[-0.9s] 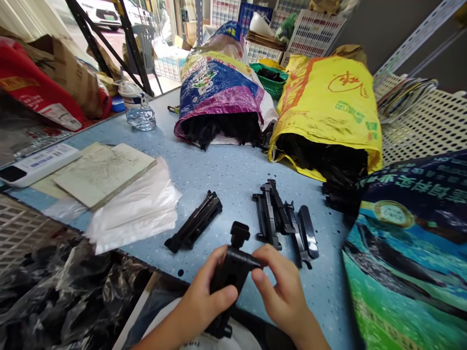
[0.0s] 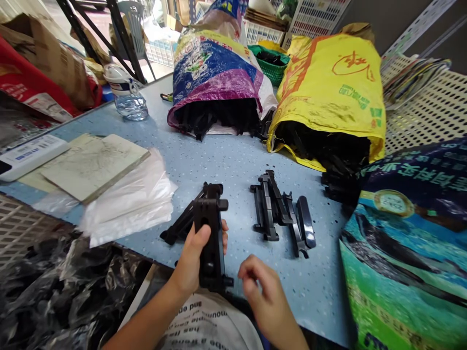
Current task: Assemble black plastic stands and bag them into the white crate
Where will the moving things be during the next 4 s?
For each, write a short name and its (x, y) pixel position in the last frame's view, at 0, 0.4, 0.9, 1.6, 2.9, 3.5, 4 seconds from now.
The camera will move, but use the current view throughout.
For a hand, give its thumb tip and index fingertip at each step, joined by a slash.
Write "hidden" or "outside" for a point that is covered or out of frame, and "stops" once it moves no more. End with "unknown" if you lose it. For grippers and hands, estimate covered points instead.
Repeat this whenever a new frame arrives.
black plastic folding stand: (209, 240) (218, 250) (222, 270) (229, 303) (217, 221) stops
black plastic folding stand: (265, 208) (265, 208) (265, 208) (265, 208) (264, 202) (228, 275) (220, 285)
left hand: (211, 231)/(224, 224) (217, 240)/(230, 226) unknown
right hand: (244, 280)/(241, 284) (234, 296)/(235, 311) unknown

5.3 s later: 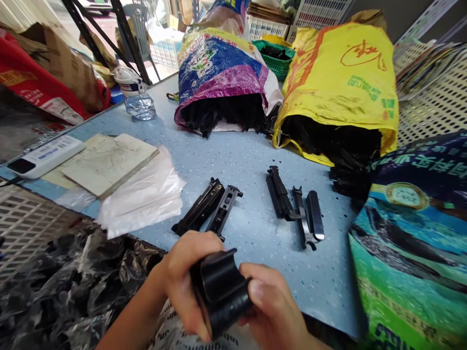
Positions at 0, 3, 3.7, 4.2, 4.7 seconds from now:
black plastic folding stand: (219, 292) (251, 313) (231, 272) (243, 289) (267, 250)
left hand: (212, 332)/(227, 254) (243, 332)/(249, 309) (195, 251)/(238, 245) unknown
right hand: (249, 273)/(244, 302) (243, 269)/(244, 295) (241, 327)/(240, 334) (242, 291)/(250, 312) (259, 248)/(261, 268)

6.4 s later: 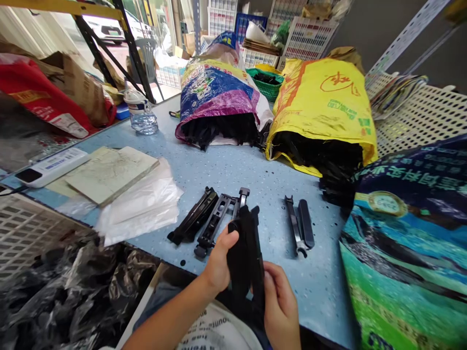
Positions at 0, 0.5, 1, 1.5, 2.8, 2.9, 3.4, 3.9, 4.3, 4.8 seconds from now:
black plastic folding stand: (247, 262) (238, 270) (244, 253) (248, 253) (252, 253) (252, 253) (256, 252) (260, 261) (273, 285) (278, 297)
left hand: (238, 229)/(248, 230) (221, 230)/(243, 241) (230, 232)/(241, 226) (243, 243)/(244, 235) (245, 249)/(246, 243) (245, 249)/(247, 244) (249, 253)/(250, 245) (245, 264)/(253, 255) (259, 284)/(267, 283) (268, 328)/(272, 281)
right hand: (265, 272)/(255, 267) (260, 285)/(250, 277) (267, 275)/(267, 257) (256, 258)/(257, 243) (260, 267)/(263, 271) (261, 267)/(263, 270) (263, 266)/(265, 267) (273, 273)/(295, 262) (277, 313)/(271, 248) (279, 326)/(283, 265)

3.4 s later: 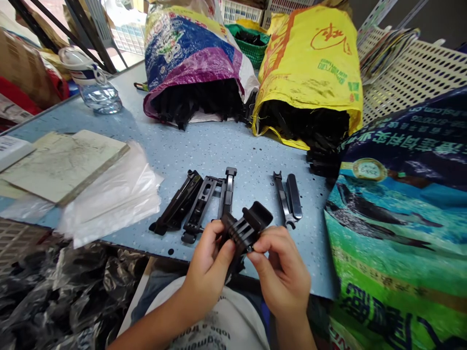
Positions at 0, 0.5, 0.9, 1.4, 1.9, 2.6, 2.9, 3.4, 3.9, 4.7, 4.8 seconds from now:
black plastic folding stand: (243, 236) (248, 245) (262, 270) (269, 284) (241, 276) (234, 288) (235, 289) (227, 291) (226, 295) stops
left hand: (235, 238)/(237, 229) (233, 249)/(241, 239) (248, 268)/(256, 266) (258, 316)/(262, 264) (243, 246)/(253, 235) (234, 231)/(249, 251) (235, 231)/(250, 254) (225, 230)/(248, 278) (224, 235)/(251, 274) (227, 238)/(252, 277) (226, 239)/(251, 276)
right hand: (252, 249)/(254, 251) (262, 255)/(285, 243) (268, 303)/(259, 231) (270, 319)/(273, 249) (269, 255)/(250, 220) (252, 246)/(250, 232) (255, 252)/(253, 239) (254, 255)/(253, 243) (255, 258)/(254, 266) (253, 246)/(259, 268) (252, 247)/(258, 269)

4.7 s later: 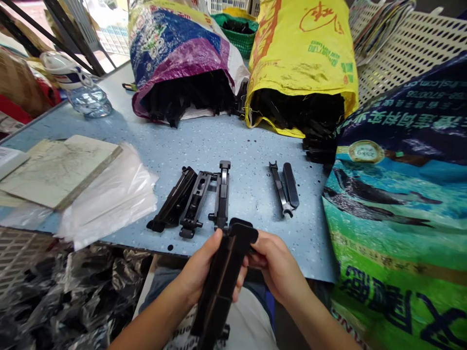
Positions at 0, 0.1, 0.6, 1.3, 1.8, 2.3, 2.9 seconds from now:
right hand: (246, 235)/(253, 256) (245, 236)/(252, 257) (250, 255)/(245, 242) (250, 239)/(247, 258) (248, 244)/(248, 256) (253, 241)/(246, 263) (246, 247)/(250, 257)

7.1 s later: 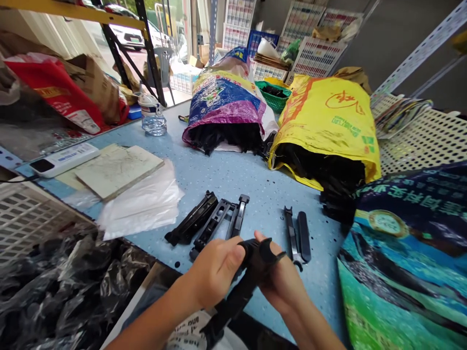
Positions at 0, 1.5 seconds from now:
black plastic folding stand: (241, 285) (231, 244)
left hand: (245, 249)/(244, 272) (222, 219)/(243, 227)
right hand: (256, 234)/(258, 255) (240, 275)/(245, 299)

